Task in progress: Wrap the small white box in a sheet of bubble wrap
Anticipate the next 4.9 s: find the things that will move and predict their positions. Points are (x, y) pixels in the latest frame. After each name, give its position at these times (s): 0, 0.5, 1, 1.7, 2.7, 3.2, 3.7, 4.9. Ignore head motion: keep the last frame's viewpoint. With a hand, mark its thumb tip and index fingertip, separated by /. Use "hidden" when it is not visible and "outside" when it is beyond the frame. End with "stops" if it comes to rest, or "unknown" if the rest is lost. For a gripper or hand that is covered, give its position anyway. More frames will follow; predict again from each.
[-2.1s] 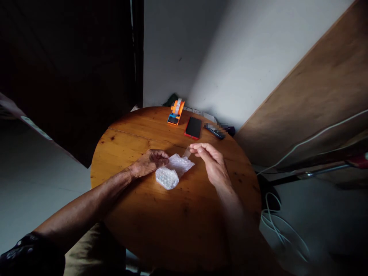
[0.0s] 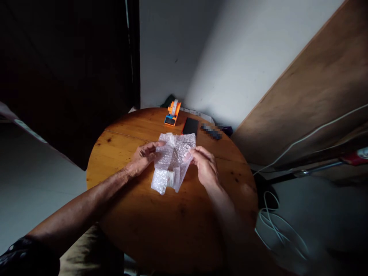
sheet of bubble wrap: (173, 161) (171, 160) (175, 154) (175, 166) (170, 171) (163, 167) (162, 167) (170, 172)
small white box: (171, 179) (172, 172) (172, 166) (173, 168) (177, 166) (217, 169) stops
left hand: (163, 154)/(165, 145) (167, 163)/(163, 152) (151, 153)/(153, 149) (160, 151)/(166, 154) (168, 195)/(172, 155) (164, 201)/(175, 167) (164, 197)/(169, 177) (166, 181)/(174, 168)
right hand: (189, 149)/(189, 153) (181, 157)/(183, 149) (195, 156)/(195, 144) (182, 186)/(175, 192) (179, 174)/(178, 168) (218, 171)/(222, 159) (149, 165)/(150, 168) (190, 173)/(188, 171)

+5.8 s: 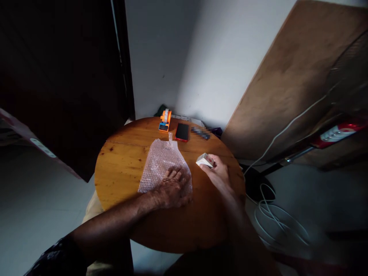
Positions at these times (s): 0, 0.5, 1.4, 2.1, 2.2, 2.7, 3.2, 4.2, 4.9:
sheet of bubble wrap: (164, 167) (164, 168) (166, 166) (166, 166) (166, 166) (165, 165) (168, 158) (172, 160) (172, 158)
small white box: (205, 161) (179, 157) (169, 168) (169, 166) (169, 167) (171, 166) (170, 165) (173, 165) hidden
left hand: (191, 199)/(189, 176) (192, 200)/(190, 175) (158, 161)/(163, 162) (167, 162)/(170, 161) (170, 164)/(172, 161) (170, 165)/(173, 165) (168, 170)/(171, 162) (171, 165)/(168, 163) (172, 164)/(169, 159)
right hand: (202, 163)/(204, 155) (175, 159)/(175, 155) (172, 173)/(170, 166) (171, 173)/(169, 164) (172, 173)/(168, 162) (178, 196)/(175, 183) (183, 170)/(182, 172) (178, 164)/(176, 163) (181, 167)/(180, 161)

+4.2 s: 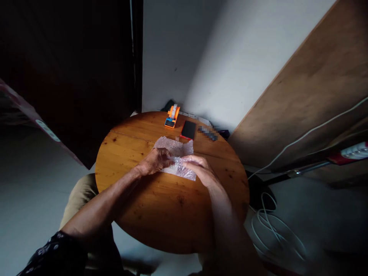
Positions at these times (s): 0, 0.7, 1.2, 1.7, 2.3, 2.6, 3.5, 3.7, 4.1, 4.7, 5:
sheet of bubble wrap: (175, 158) (176, 156) (175, 155) (174, 155) (172, 154) (172, 154) (173, 154) (173, 153) (179, 153) (182, 153) (183, 159)
left hand: (175, 163)/(171, 161) (176, 163)/(172, 157) (172, 162)/(173, 156) (160, 159)/(164, 155) (156, 159)/(149, 151) (156, 160)/(147, 159) (154, 161)/(148, 162) (152, 160)/(150, 162) (166, 156)/(163, 154) (172, 163)/(172, 164) (172, 164)/(175, 162)
right hand: (182, 163)/(180, 161) (184, 166)/(184, 160) (176, 167)/(172, 166) (174, 167)/(169, 165) (172, 167)/(169, 163) (173, 166)/(167, 161) (173, 166)/(168, 164) (173, 166)/(168, 164) (170, 166)/(168, 165) (180, 167)/(173, 156) (194, 158)/(196, 152)

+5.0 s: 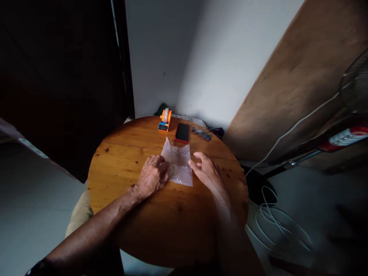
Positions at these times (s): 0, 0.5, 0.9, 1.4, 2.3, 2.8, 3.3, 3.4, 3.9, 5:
sheet of bubble wrap: (178, 163) (177, 162) (174, 161) (170, 157) (170, 161) (169, 162) (171, 160) (172, 159) (172, 158) (168, 174)
left hand: (167, 170)/(170, 167) (167, 171)/(171, 166) (168, 171)/(171, 166) (169, 170)/(172, 167) (166, 168)/(167, 155) (168, 170)/(168, 159) (168, 171)/(172, 164) (168, 171)/(171, 164) (168, 172)/(174, 165) (167, 176)/(166, 168)
right hand: (189, 161)/(191, 155) (183, 171)/(191, 159) (178, 167)/(183, 154) (172, 165)/(176, 153) (169, 176)/(166, 155) (176, 171)/(173, 153) (180, 162)/(178, 152) (182, 161)/(183, 153) (170, 157)/(172, 154) (169, 181)/(165, 170)

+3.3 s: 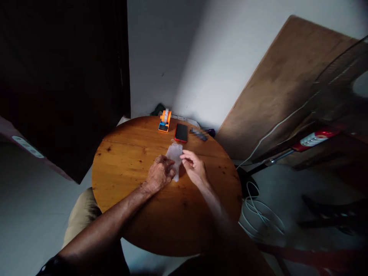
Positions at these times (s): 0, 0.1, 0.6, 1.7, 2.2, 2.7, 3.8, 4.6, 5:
sheet of bubble wrap: (174, 159) (175, 159) (175, 157) (173, 173) (172, 170) (172, 170) (168, 176) (171, 169) (170, 170)
right hand: (183, 161)/(180, 151) (184, 160)/(184, 153) (173, 156)/(174, 153) (174, 180)/(170, 169) (173, 175)/(171, 168) (177, 169)/(174, 164) (174, 174)/(169, 173) (173, 159)/(170, 162) (173, 161)/(168, 162)

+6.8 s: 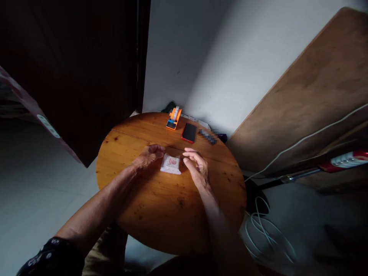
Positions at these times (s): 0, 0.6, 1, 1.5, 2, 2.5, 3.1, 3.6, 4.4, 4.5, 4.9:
sheet of bubble wrap: (171, 164) (171, 164) (171, 164) (172, 166) (173, 171) (173, 169) (173, 171) (174, 169) (174, 165) (174, 165) (174, 162)
small white box: (171, 163) (171, 164) (171, 163) hidden hidden hidden hidden (174, 179) (170, 175) (170, 175) (172, 170)
left hand: (164, 153)/(165, 151) (169, 159)/(169, 153) (161, 154)/(164, 152) (169, 158)/(171, 154) (174, 169)/(177, 154) (176, 160)/(171, 164) (177, 160)/(168, 163) (172, 153)/(165, 156) (169, 163)/(167, 151) unknown
right hand: (185, 159)/(183, 155) (180, 161)/(177, 160) (182, 160)/(180, 158) (176, 162)/(173, 164) (192, 153)/(189, 155) (186, 158)/(185, 150) (185, 156)/(187, 161) (189, 157)/(189, 162) (190, 154)/(187, 160) (191, 154)/(189, 161) (194, 156)/(194, 153)

